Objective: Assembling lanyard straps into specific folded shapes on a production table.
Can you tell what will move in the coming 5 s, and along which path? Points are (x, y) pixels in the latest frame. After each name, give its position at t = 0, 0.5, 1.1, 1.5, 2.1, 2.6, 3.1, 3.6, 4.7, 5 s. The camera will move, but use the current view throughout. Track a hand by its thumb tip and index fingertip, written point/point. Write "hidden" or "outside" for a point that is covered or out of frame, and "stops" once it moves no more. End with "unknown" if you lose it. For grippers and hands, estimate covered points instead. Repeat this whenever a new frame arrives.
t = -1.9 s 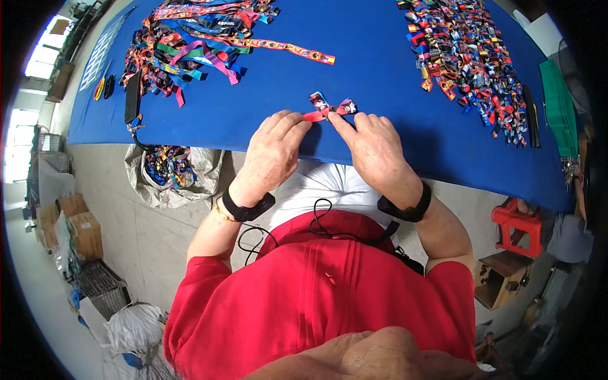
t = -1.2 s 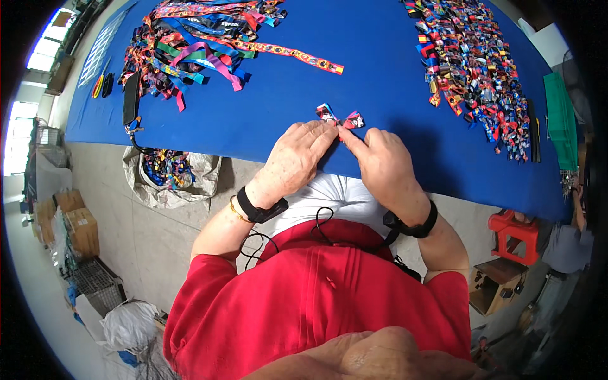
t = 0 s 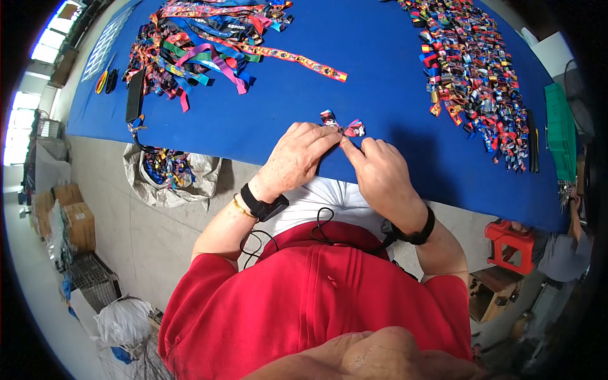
right hand: (359, 162)/(348, 142) (358, 155)/(353, 131) (367, 149)/(364, 125) (375, 132)/(371, 126) (517, 319)/(523, 328) (533, 302)/(527, 324) (521, 284)/(515, 307) (518, 285)/(513, 301) (544, 235)/(562, 266) unknown

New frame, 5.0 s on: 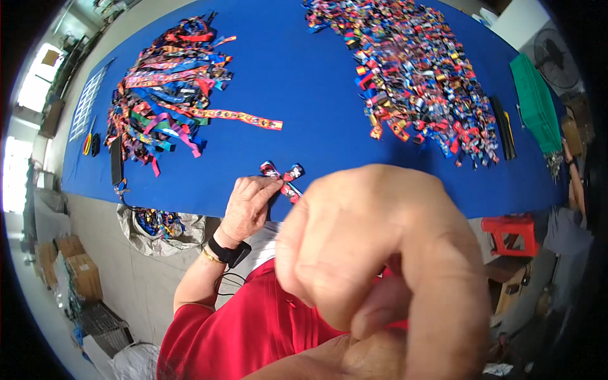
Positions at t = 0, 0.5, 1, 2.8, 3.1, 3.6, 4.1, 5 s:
left hand: (262, 202)/(281, 181) (261, 203)/(274, 183) (261, 203)/(279, 183) (276, 201)/(284, 182) (274, 200)/(283, 184) stops
right hand: (353, 352)/outside (285, 342)/(264, 356) (292, 350)/(270, 363) (309, 193)/(296, 175) (308, 193)/(294, 174) (310, 196)/(288, 180) (295, 207)/(289, 182) (296, 207)/(289, 181)

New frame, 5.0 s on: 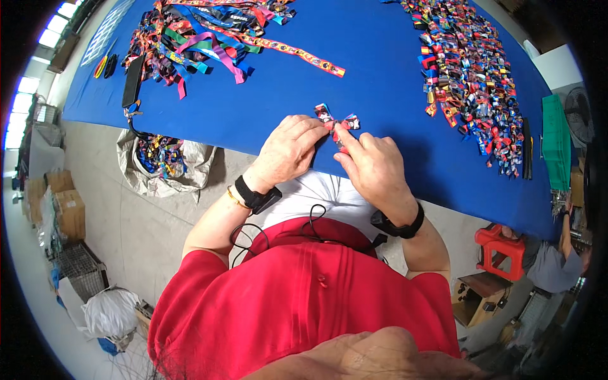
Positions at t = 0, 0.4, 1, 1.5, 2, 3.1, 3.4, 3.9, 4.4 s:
right hand: (339, 159)/(340, 129) (339, 160)/(340, 129) (343, 157)/(339, 127) (342, 160)/(341, 128) (345, 162)/(338, 132) (353, 170)/(350, 149) (360, 175)/(354, 154) (367, 178)/(359, 160) (365, 177)/(361, 160)

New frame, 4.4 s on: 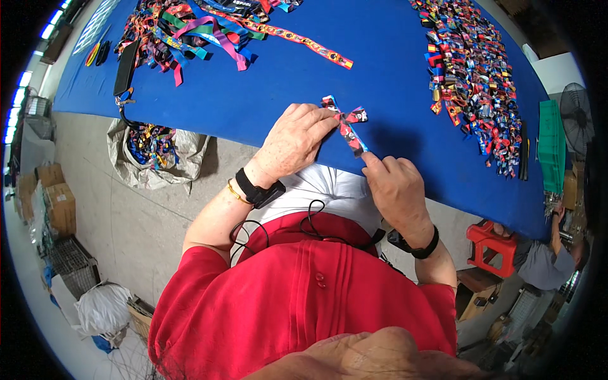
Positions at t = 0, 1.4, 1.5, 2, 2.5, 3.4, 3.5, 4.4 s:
right hand: (369, 172)/(366, 155) (375, 172)/(366, 154) (378, 174)/(371, 160) (432, 166)/(435, 160) (466, 167)/(468, 160) stops

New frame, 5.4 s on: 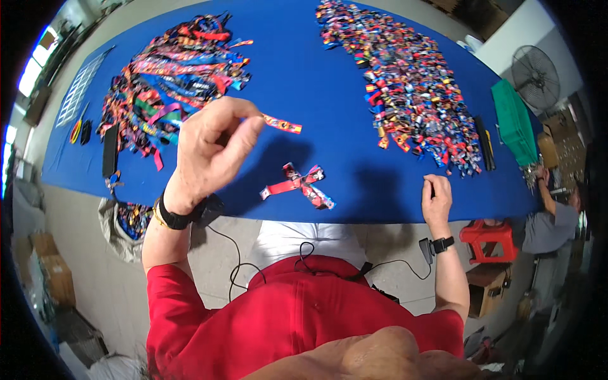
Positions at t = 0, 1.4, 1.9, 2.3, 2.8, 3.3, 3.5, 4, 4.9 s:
left hand: (256, 123)/(253, 119) (234, 174)/(254, 165) (267, 190)/(298, 178) (255, 189)/(285, 182) (237, 189)/(268, 189) (227, 197)/(260, 201) (220, 205)/(254, 207) (199, 232)/(231, 225) (240, 217)/(258, 191)

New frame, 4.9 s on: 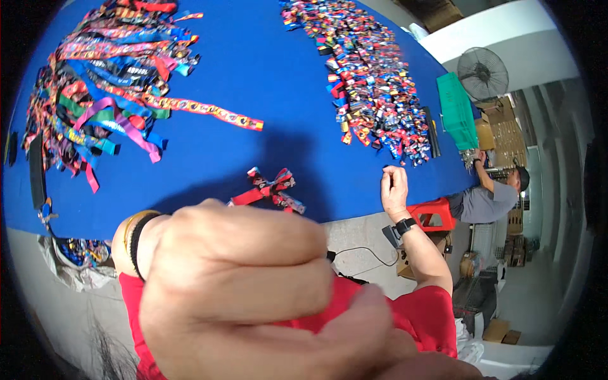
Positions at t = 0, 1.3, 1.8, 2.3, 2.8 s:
left hand: (366, 328)/(374, 292) (297, 352)/(319, 327) outside/(273, 379) outside/(263, 371) (286, 355)/(292, 332)

